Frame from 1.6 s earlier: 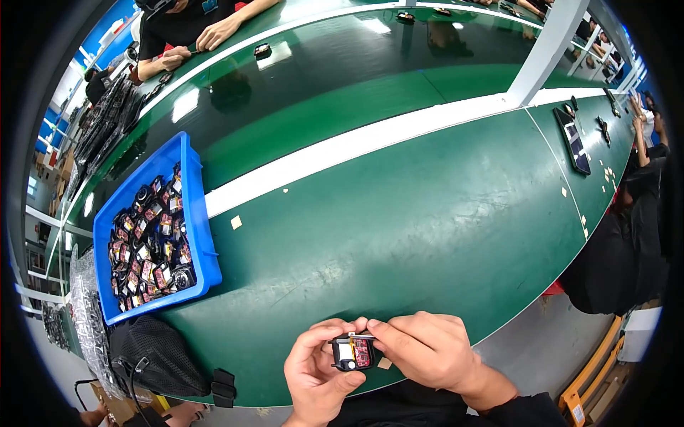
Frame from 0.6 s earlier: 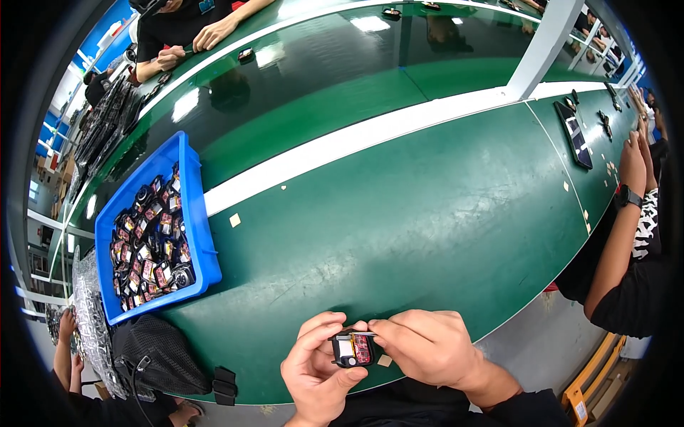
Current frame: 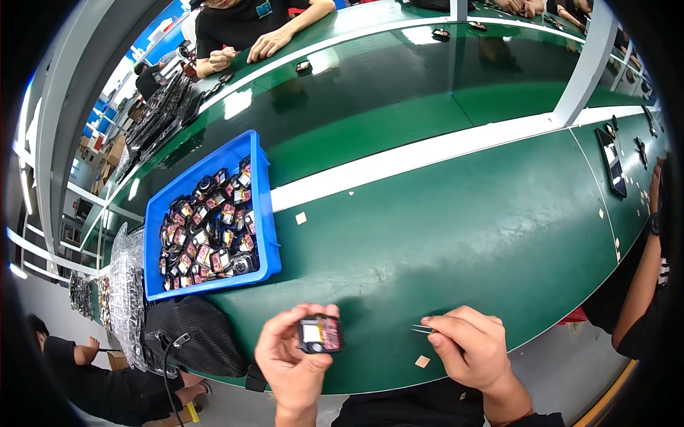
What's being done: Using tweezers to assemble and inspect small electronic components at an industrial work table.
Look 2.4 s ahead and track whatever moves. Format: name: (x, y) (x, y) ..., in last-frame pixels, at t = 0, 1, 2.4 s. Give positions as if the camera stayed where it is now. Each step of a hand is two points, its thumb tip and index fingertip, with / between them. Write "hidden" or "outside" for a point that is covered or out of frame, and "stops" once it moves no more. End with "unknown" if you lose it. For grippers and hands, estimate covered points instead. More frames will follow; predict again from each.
left hand: (326, 361)/(294, 307) (311, 326)/(302, 309) unknown

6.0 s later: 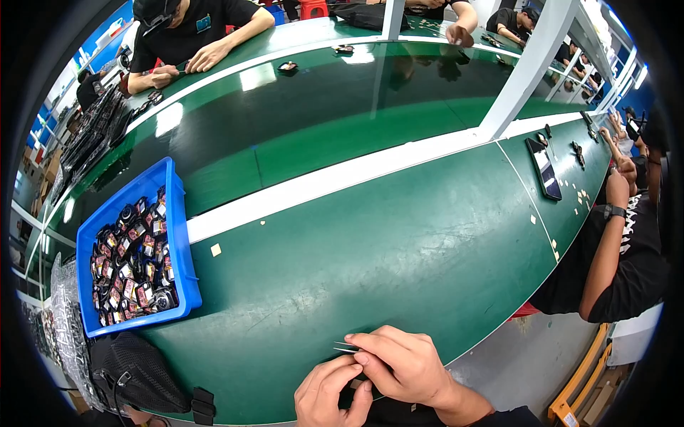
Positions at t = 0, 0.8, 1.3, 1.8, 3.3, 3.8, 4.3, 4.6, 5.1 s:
metal tweezers: (353, 348) (352, 348) hidden hidden (373, 339) (376, 342) (374, 344) (369, 345) (364, 328)

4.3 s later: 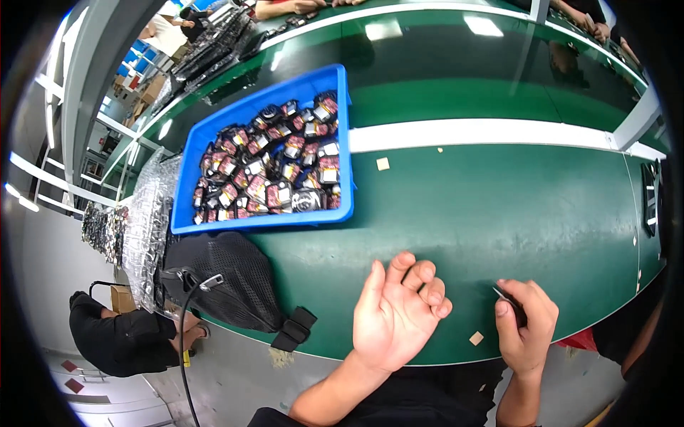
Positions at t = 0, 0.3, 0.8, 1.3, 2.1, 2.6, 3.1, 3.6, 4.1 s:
metal tweezers: (508, 300) (502, 299) (498, 283) (490, 279) (491, 281) (493, 278) stops
left hand: (373, 262)/(407, 256) (392, 277)/(428, 282) (488, 426)/(491, 423) unknown
right hand: (499, 300)/(504, 282) (496, 302)/(498, 288) (496, 290)/(496, 280) (495, 283)/(497, 273) (492, 288)/(493, 278) (493, 287)/(495, 276) (494, 285)/(495, 275) (494, 289)/(496, 276) (496, 284)/(496, 273)

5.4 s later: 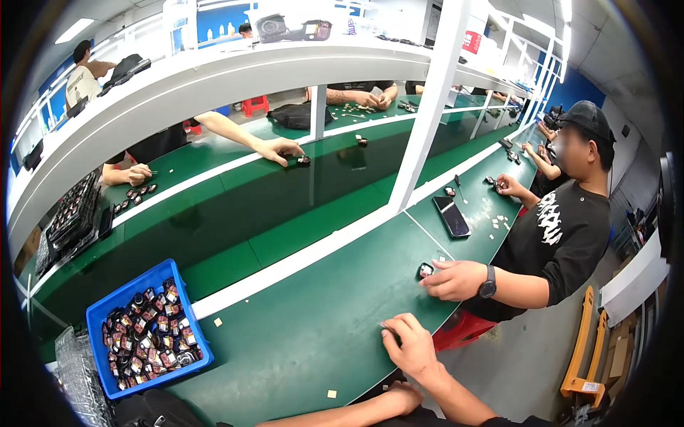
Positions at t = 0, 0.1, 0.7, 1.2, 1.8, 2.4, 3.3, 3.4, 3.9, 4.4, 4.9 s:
metal tweezers: (389, 329) (399, 323) (398, 291) (335, 382) (300, 366) (300, 365) (302, 365) (303, 366) (303, 367) (312, 363) (309, 365)
small black electronic module: (425, 272) (425, 272) (393, 282) (297, 370) (284, 365) (284, 365) (286, 365) (287, 365) (285, 366) hidden hidden
left hand: (410, 403)/(412, 397) (412, 404)/(415, 398) (373, 405)/(380, 393) (294, 381)/(290, 360) (288, 381)/(274, 362) (288, 379)/(276, 361) (290, 379)/(278, 360) (290, 379)/(277, 360) (293, 380)/(273, 364) (182, 365)/(165, 356) (220, 370)/(213, 365)
right hand: (383, 334)/(383, 327) (398, 326)/(399, 319) (388, 294)/(398, 280) (312, 396)/(300, 360) (311, 372)/(300, 360) (311, 368)/(306, 360) stops

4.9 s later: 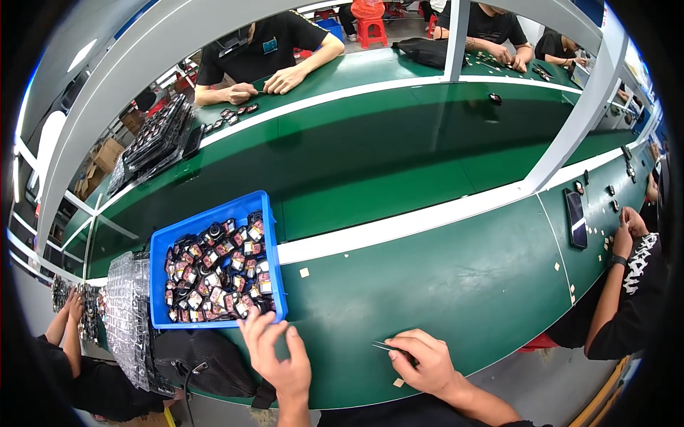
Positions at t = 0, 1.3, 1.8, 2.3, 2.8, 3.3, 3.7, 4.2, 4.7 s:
metal tweezers: (389, 348) (387, 345) (387, 346) (465, 307) (528, 274) (421, 351) (410, 360) (500, 301) (501, 301)
small black electronic module: hidden hidden (558, 252) (558, 252) (531, 266) (421, 347) (406, 365) (395, 361) (389, 363)
left hand: (289, 331)/(282, 325) (387, 359)/(375, 347) unknown
right hand: (393, 351)/(390, 342) (392, 348)/(387, 338) (393, 349)/(388, 339) (459, 308)/(464, 298) (517, 273)/(529, 271) (393, 359)/(409, 350) (386, 370)/(400, 365) (497, 304)/(506, 288) (501, 306)/(506, 293)

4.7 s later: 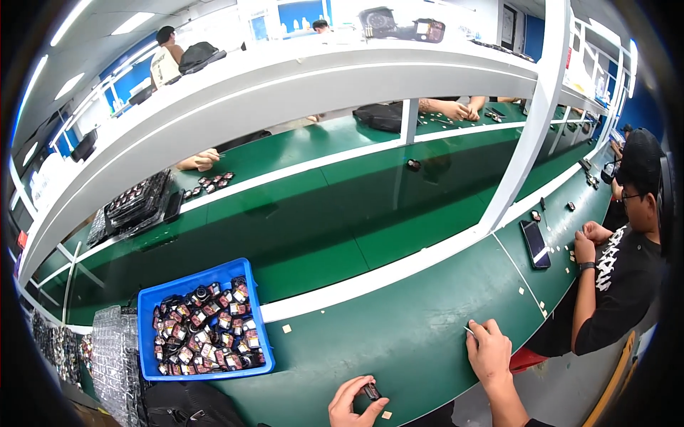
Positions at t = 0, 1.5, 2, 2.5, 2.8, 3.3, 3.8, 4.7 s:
metal tweezers: (470, 332) (468, 322) (463, 321) (464, 321) (463, 336) (460, 344) (468, 343) (467, 329)
left hand: (385, 400)/(367, 379) (385, 394)/(367, 376) (384, 393)/(366, 375) (382, 391)/(365, 372) (383, 393)/(366, 375) (369, 395)/(354, 375) (375, 400)/(360, 381) (375, 398)/(361, 379)
right hand: (471, 335)/(473, 324) (471, 328)/(476, 327) (468, 327)/(473, 324) (467, 330)/(471, 322) (469, 339)/(473, 337) (465, 349)/(465, 333) (468, 347)/(469, 330) (471, 333)/(471, 327)

